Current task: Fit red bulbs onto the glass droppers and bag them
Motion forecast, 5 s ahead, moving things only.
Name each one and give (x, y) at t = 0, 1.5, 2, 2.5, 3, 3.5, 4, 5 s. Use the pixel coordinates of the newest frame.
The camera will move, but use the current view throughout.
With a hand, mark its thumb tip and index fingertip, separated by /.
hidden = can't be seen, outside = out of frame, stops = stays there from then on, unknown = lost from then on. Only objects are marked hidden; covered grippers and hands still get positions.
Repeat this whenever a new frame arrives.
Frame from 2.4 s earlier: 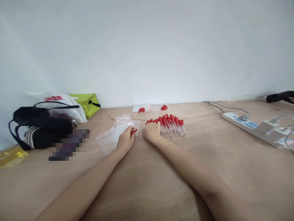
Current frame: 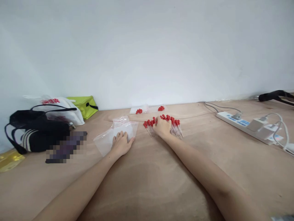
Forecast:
clear zip bag: (123, 131) (150, 148) (151, 150) (151, 149) (151, 149) (153, 149) stops
red-bulb glass dropper: hidden (173, 130) (177, 134) (163, 143) (157, 149) (156, 153) stops
red-bulb glass dropper: hidden hidden hidden hidden hidden hidden (166, 116) (163, 144)
left hand: (133, 137)/(128, 136) (156, 172)/(159, 152) (149, 157)/(152, 146) (150, 157)/(152, 145) (144, 158)/(148, 144) (145, 159)/(151, 151) (146, 159)/(153, 152) (143, 159)/(150, 144)
right hand: (157, 124)/(157, 122) (171, 129)/(174, 118) (179, 132)/(184, 128) (171, 141)/(174, 139) (165, 151)/(165, 148) (170, 141)/(167, 144) (163, 116)/(164, 116) (168, 141)/(170, 140)

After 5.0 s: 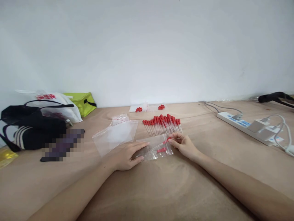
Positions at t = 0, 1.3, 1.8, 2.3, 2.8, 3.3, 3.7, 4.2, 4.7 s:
red-bulb glass dropper: (163, 143) (158, 151) (158, 151) (158, 151) (158, 151) (158, 151) (158, 151) (158, 151) hidden
red-bulb glass dropper: hidden (178, 113) (175, 136) (160, 147) (157, 148) (157, 148) (157, 148) (157, 148) hidden
red-bulb glass dropper: hidden hidden hidden hidden (170, 119) (175, 118) (181, 135) (176, 137) (159, 146)
left hand: (143, 158)/(150, 144) (143, 158)/(153, 155) (144, 160)/(152, 144) (144, 160)/(154, 147) (144, 160)/(153, 152) (145, 160)/(154, 153) (144, 160)/(156, 154) (145, 160)/(154, 147) (145, 160)/(154, 148)
right hand: (168, 140)/(170, 139) (176, 107)/(176, 109) (179, 129)/(183, 130) (167, 145)/(167, 149) (170, 120)/(170, 119) (174, 118)/(176, 109) (180, 131)/(185, 127) (178, 133)/(181, 133) (169, 144)/(166, 149)

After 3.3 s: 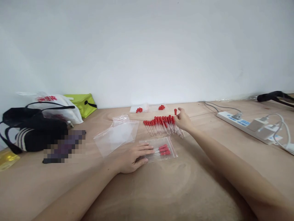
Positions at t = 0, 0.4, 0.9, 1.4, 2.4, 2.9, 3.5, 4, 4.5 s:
red-bulb glass dropper: (175, 118) (182, 135) (177, 137) (160, 146) (159, 146) (159, 146) hidden hidden hidden
red-bulb glass dropper: hidden hidden hidden hidden (173, 117) (184, 130) (173, 137) (171, 137) (164, 141)
right hand: (175, 118)/(177, 109) (181, 131)/(186, 127) (179, 133)/(182, 133) (170, 143)/(167, 149) (173, 119)/(174, 121) (180, 130)/(189, 120) (174, 135)/(178, 132) (171, 133)/(177, 133) (165, 139)/(167, 138)

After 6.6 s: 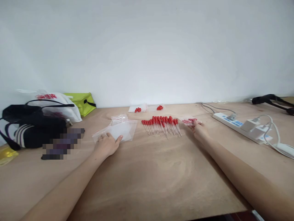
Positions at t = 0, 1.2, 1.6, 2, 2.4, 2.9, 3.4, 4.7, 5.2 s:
clear zip bag: (112, 134) hidden (153, 150) (153, 149) (153, 149) (152, 148) (154, 148) stops
red-bulb glass dropper: hidden (172, 119) (180, 131) (169, 138) (163, 142) (155, 148) stops
red-bulb glass dropper: hidden hidden hidden hidden hidden hidden (169, 121) (163, 139) (159, 142)
right hand: (192, 120)/(190, 120) (171, 116)/(172, 119) (182, 122)/(186, 120) (174, 131)/(178, 131) (168, 139)/(171, 138) (163, 147)/(164, 149) (167, 121)/(168, 120) (168, 137)/(171, 137) (166, 140)/(167, 139)

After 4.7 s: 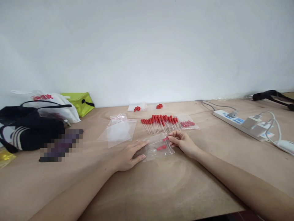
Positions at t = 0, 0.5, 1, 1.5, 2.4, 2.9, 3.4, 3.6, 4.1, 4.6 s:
red-bulb glass dropper: (163, 139) (159, 142) (156, 145) stops
red-bulb glass dropper: hidden hidden hidden (173, 117) (172, 134) (162, 141) (155, 146) stops
red-bulb glass dropper: hidden hidden hidden hidden hidden hidden hidden (177, 123) (178, 126) (165, 138)
left hand: (145, 156)/(150, 142) (145, 156)/(151, 145) (145, 157)/(150, 144) (145, 157)/(149, 148) (145, 156)/(150, 146) (145, 156)/(150, 145) (145, 157)/(150, 147) (145, 156)/(150, 147) (145, 156)/(150, 147) (145, 157)/(150, 142)
right hand: (168, 137)/(171, 137) (166, 139)/(168, 138) (165, 142)/(164, 142) (170, 116)/(171, 117) (180, 125)/(181, 127) (169, 136)/(171, 136) (171, 132)/(170, 133) (177, 123)/(178, 120) (177, 123)/(180, 115) (170, 133)/(173, 132)

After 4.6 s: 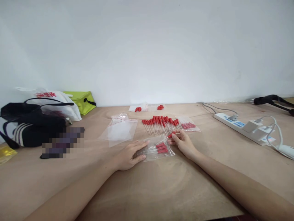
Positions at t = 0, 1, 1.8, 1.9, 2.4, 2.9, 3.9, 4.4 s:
clear zip bag: (155, 149) (155, 148) (155, 148) (155, 148) (155, 148) (155, 148) (166, 131) (178, 129)
red-bulb glass dropper: (165, 139) (155, 144) (155, 144) (155, 144) (155, 144) hidden hidden hidden
red-bulb glass dropper: hidden (180, 125) (179, 128) (179, 131) (176, 136) (160, 146) hidden hidden
left hand: (146, 157)/(150, 142) (145, 156)/(152, 148) (145, 157)/(152, 150) (145, 157)/(152, 150) (145, 156)/(152, 149) (145, 156)/(151, 145) (141, 147)/(144, 135) (128, 136)/(118, 131)
right hand: (171, 134)/(174, 134) (179, 125)/(178, 126) (179, 122)/(182, 118) (178, 127)/(182, 121) (176, 133)/(179, 130) (165, 144)/(168, 143) (178, 125)/(179, 128) unknown

